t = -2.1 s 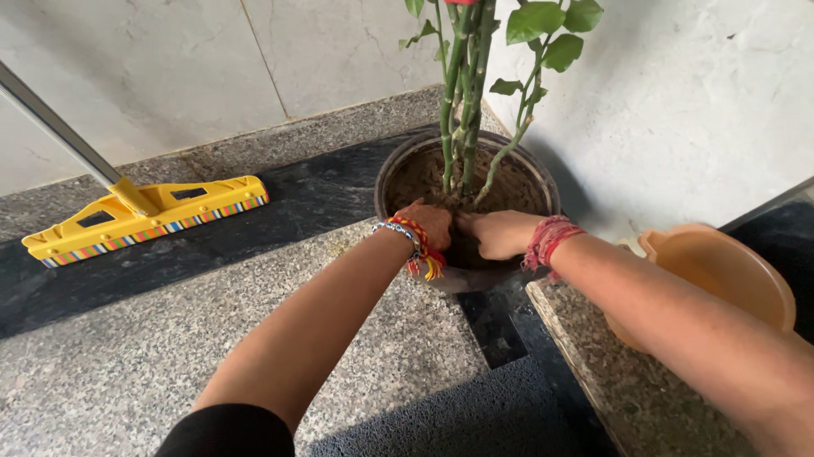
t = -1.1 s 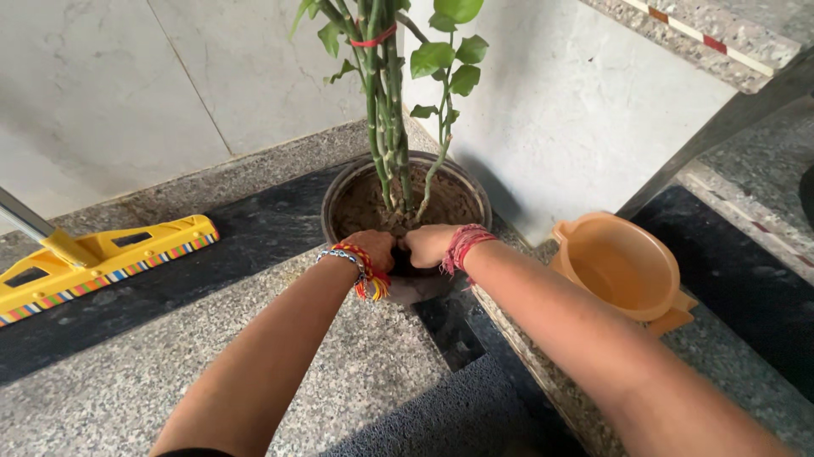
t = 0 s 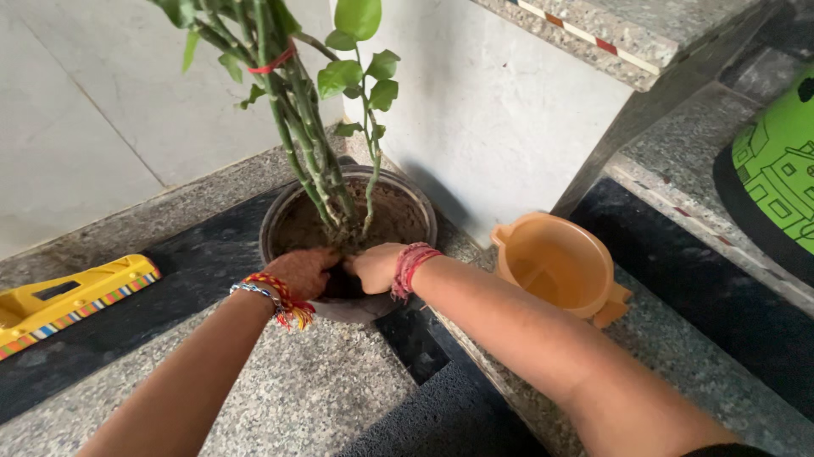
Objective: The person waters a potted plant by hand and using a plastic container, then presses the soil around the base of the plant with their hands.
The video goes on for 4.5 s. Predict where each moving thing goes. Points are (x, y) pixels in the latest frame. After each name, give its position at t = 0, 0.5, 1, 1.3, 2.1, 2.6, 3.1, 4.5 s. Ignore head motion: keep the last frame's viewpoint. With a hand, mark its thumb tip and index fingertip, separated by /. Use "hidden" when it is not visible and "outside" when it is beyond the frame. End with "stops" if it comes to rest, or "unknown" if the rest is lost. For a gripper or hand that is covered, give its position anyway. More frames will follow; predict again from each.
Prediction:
left hand: (327, 276)/(341, 257) (323, 263)/(340, 249) (329, 278)/(351, 264) (335, 270)/(349, 253) (351, 287)/(352, 273) (348, 279)/(360, 267) (348, 288)/(356, 260) (325, 287)/(341, 269)
right hand: (372, 281)/(353, 275) (381, 263)/(361, 255) (396, 271)/(373, 269) (397, 268)/(392, 265) (383, 284)/(371, 280) (384, 269)/(381, 267) (396, 271)/(382, 255) (406, 259)/(383, 253)

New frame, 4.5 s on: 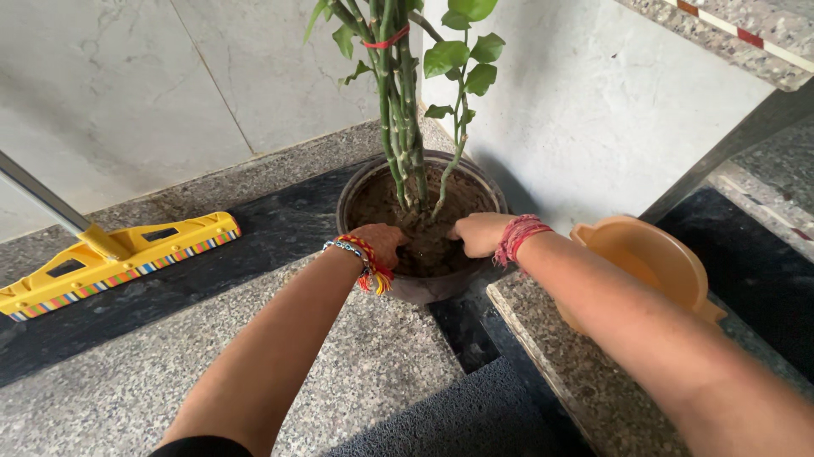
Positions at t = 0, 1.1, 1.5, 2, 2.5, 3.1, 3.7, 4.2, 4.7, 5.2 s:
left hand: (391, 261)/(407, 246) (400, 225)/(408, 219) (406, 259)/(416, 242) (419, 255)/(432, 246) (432, 246)/(432, 245) (424, 265)/(428, 251) (409, 252)/(414, 242) (412, 241)/(423, 234) (414, 260)/(416, 248) (399, 252)/(401, 236)
right hand: (475, 246)/(451, 236) (450, 232)/(443, 229) (478, 235)/(460, 228) (485, 227)/(466, 221) (486, 227)/(461, 220) (476, 228)/(460, 221) (472, 233)/(462, 230) (469, 223)/(456, 217) (449, 218)/(446, 221) (446, 239)/(429, 233)

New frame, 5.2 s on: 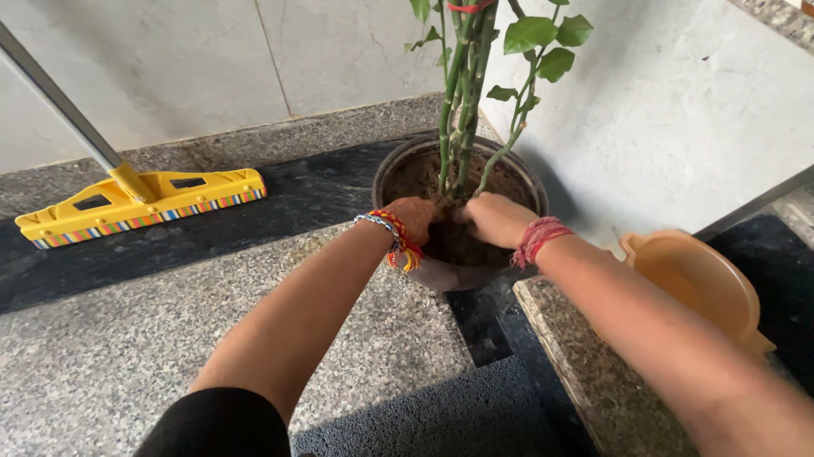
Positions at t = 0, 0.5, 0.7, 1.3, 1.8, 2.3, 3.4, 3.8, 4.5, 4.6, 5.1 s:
left hand: (424, 237)/(427, 220) (420, 244)/(428, 230) (424, 236)/(438, 220) (429, 235)/(433, 225) (424, 240)/(428, 229) (440, 226)/(439, 217) (428, 217)/(429, 208) (429, 220)/(417, 199) (432, 224)/(435, 215) (430, 229)/(436, 221) (418, 234)/(422, 228)
right hand: (478, 229)/(461, 222) (489, 229)/(461, 227) (492, 228)/(462, 220) (485, 233)/(461, 223) (471, 238)/(445, 224) (456, 247)/(457, 228) (466, 236)/(487, 220) (478, 227)/(490, 218) (476, 225)/(470, 207) (479, 230)/(462, 215) (484, 237)/(454, 230)

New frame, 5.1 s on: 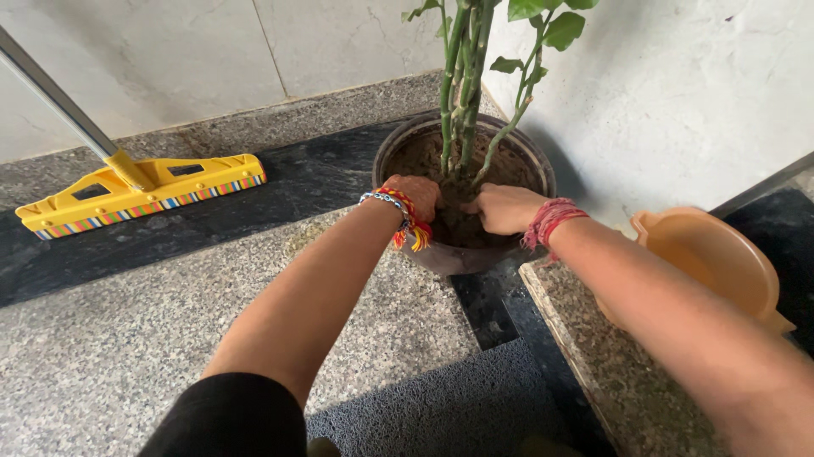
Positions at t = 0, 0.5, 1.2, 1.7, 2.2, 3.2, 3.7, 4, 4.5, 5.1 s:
left hand: (423, 215)/(427, 209) (424, 214)/(431, 207) (426, 223)/(427, 212) (428, 216)/(431, 210) (429, 219)/(431, 210) (409, 222)/(407, 209) (410, 226)/(410, 213) (402, 216)/(405, 210) (410, 209)/(416, 205) (414, 222)/(413, 215)
right hand: (490, 217)/(459, 211) (502, 212)/(474, 206) (491, 218)/(463, 213) (496, 215)/(492, 209) (507, 221)/(469, 201) (481, 225)/(448, 220) (481, 227)/(450, 221) (497, 225)/(477, 222) (476, 220)/(472, 216) (465, 222)/(459, 220)

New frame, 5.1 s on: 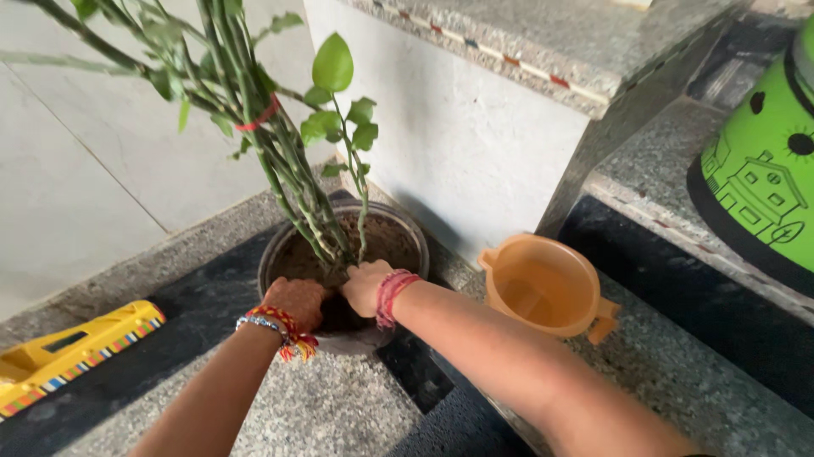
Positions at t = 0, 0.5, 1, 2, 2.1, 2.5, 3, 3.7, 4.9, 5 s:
left hand: (314, 314)/(313, 307) (316, 312)/(332, 299) (324, 315)/(331, 304) (330, 317)/(324, 297) (328, 318)/(320, 298) (325, 313)/(321, 295) (324, 319)/(330, 296) (322, 305)/(334, 281) (314, 286)/(320, 266) (314, 280)/(318, 259)
right hand: (359, 299)/(357, 298) (382, 303)/(373, 295) (366, 306)/(367, 303) (359, 301)/(361, 296) (361, 298)/(362, 292) (364, 305)/(359, 297) (368, 310)/(365, 303) (381, 293)/(375, 288) (383, 267)/(372, 263) (385, 268)/(378, 267)

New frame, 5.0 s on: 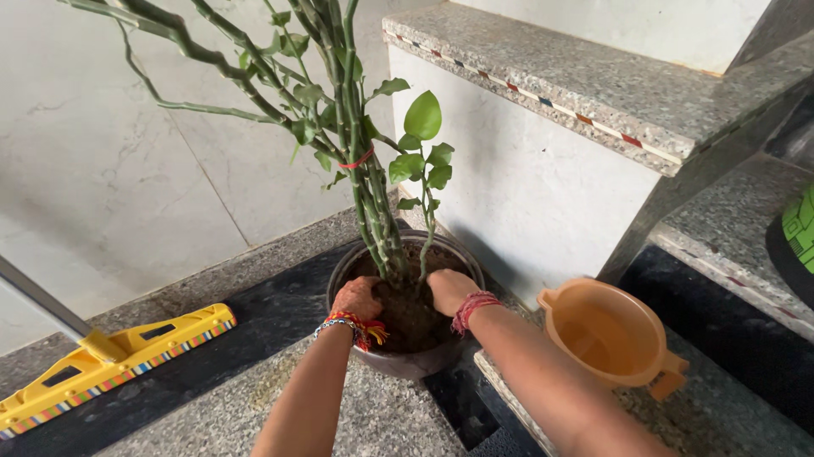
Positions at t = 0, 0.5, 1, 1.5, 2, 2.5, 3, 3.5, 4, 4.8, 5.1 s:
left hand: (377, 300)/(381, 280) (381, 304)/(390, 282) (369, 307)/(369, 300) (377, 301)/(376, 282) (380, 304)/(386, 283) (381, 302)/(389, 276) (386, 294)/(399, 279) (386, 292)/(393, 281) (386, 288)/(392, 277) (379, 291)/(381, 278) (374, 291)/(375, 283)
right hand: (442, 295)/(436, 294) (438, 294)/(433, 289) (447, 298)/(447, 297) (451, 290)/(450, 291) (445, 292)/(442, 290) (446, 282)/(429, 263) (435, 279)/(414, 261) (434, 278)/(404, 265) (431, 270)/(408, 263) (446, 279)/(439, 276) (445, 290)/(445, 277)

